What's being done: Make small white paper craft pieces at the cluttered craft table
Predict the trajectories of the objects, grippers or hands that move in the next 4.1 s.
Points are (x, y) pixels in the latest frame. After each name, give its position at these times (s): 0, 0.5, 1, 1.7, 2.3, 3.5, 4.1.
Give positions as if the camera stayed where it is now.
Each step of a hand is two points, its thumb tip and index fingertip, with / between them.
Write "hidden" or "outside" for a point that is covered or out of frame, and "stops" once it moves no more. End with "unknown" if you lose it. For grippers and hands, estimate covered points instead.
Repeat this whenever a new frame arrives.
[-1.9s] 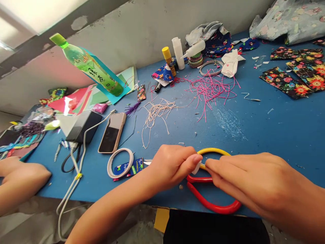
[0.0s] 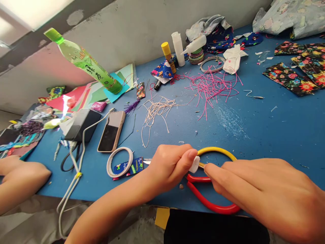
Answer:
white plastic nozzle cap: (194, 164) (196, 165) (200, 166) (193, 164) (194, 165) (204, 151) (201, 128)
thin pointed stick: (202, 165) (202, 165) (202, 165) (202, 166) (202, 168) (208, 152) hidden
left hand: (195, 151)/(189, 169) (199, 155)/(191, 166) (211, 168)/(196, 169) (192, 147)/(194, 170) (194, 146)/(190, 174) (202, 148)/(204, 151) (148, 110)/(149, 109)
right hand: (233, 183)/(206, 177) (228, 178)/(210, 181) (236, 175)/(216, 186) (234, 180)/(209, 179) (235, 186)/(208, 178) (220, 156)/(210, 152) (220, 124)/(216, 121)

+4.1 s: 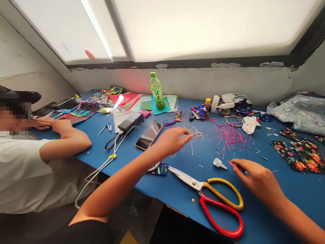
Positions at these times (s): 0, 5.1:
smartphone in beige case: (149, 136) (150, 122)
left hand: (191, 138)/(188, 136) (155, 130)/(139, 115)

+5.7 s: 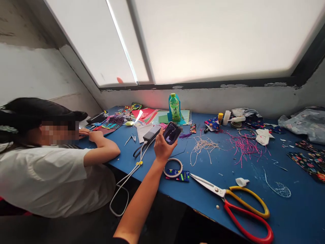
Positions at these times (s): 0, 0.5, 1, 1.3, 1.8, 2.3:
smartphone in beige case: (172, 134) (172, 137) (193, 149) (181, 148) (166, 146) (169, 143)
left hand: (175, 140)/(163, 128) (177, 143)/(163, 128) (202, 158)/(180, 135) (187, 151)/(172, 134) (165, 144)/(163, 141) (170, 145)/(166, 140)

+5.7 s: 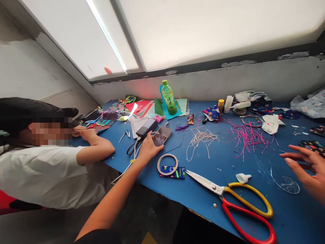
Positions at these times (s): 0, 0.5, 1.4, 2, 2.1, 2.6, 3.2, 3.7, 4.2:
white plastic nozzle cap: (243, 178) (243, 178) (238, 177) (235, 177) (235, 177) (230, 181) (225, 182) (225, 187) (226, 186)
left hand: (162, 145)/(152, 131) (168, 139)/(157, 129) (227, 170)/(229, 170) (226, 176)/(230, 176) (226, 176)/(229, 176) (226, 176)/(225, 176) (224, 174)/(225, 179) (222, 181)/(228, 182) (223, 180)/(227, 184)
right hand: (286, 155)/(285, 146) (263, 175)/(254, 168) (237, 183)/(232, 173) (238, 179)/(225, 168) (238, 179)/(224, 169) (231, 183)/(224, 173) (225, 185)/(222, 180) (224, 191)/(224, 186) (226, 192)/(225, 186)

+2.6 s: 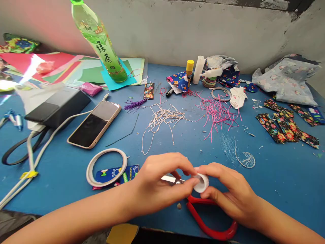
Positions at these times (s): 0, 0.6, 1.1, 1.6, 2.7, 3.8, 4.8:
white plastic nozzle cap: (201, 183) (194, 183) (193, 188) (194, 188) (204, 186) (199, 198) (201, 198)
left hand: (196, 179)/(196, 179) (195, 176)/(194, 179) (190, 181)/(198, 183) (191, 181)/(198, 188) (196, 181)/(202, 181) (195, 197)/(194, 200) (192, 198)/(196, 200)
right hand: (204, 193)/(195, 174) (195, 195)/(191, 179) (193, 206)/(193, 187) (195, 206)/(194, 187) (203, 190)/(199, 181) (201, 197)/(196, 199) (204, 198)/(196, 197)

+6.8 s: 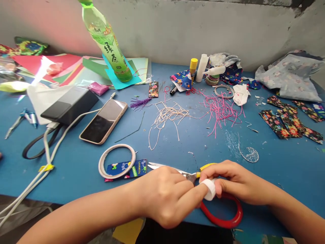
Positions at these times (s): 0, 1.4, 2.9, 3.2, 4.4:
white plastic nozzle cap: (209, 189) (203, 185) (210, 184) (207, 187) (206, 180)
left hand: (197, 196)/(208, 187) (193, 186)/(204, 188) (193, 182)/(197, 192) (191, 179)/(188, 194) (198, 174)/(201, 173)
right hand: (208, 187)/(201, 190) (202, 184)/(197, 187) (211, 170)/(203, 184) (209, 174)/(202, 184) (209, 167)/(202, 177)

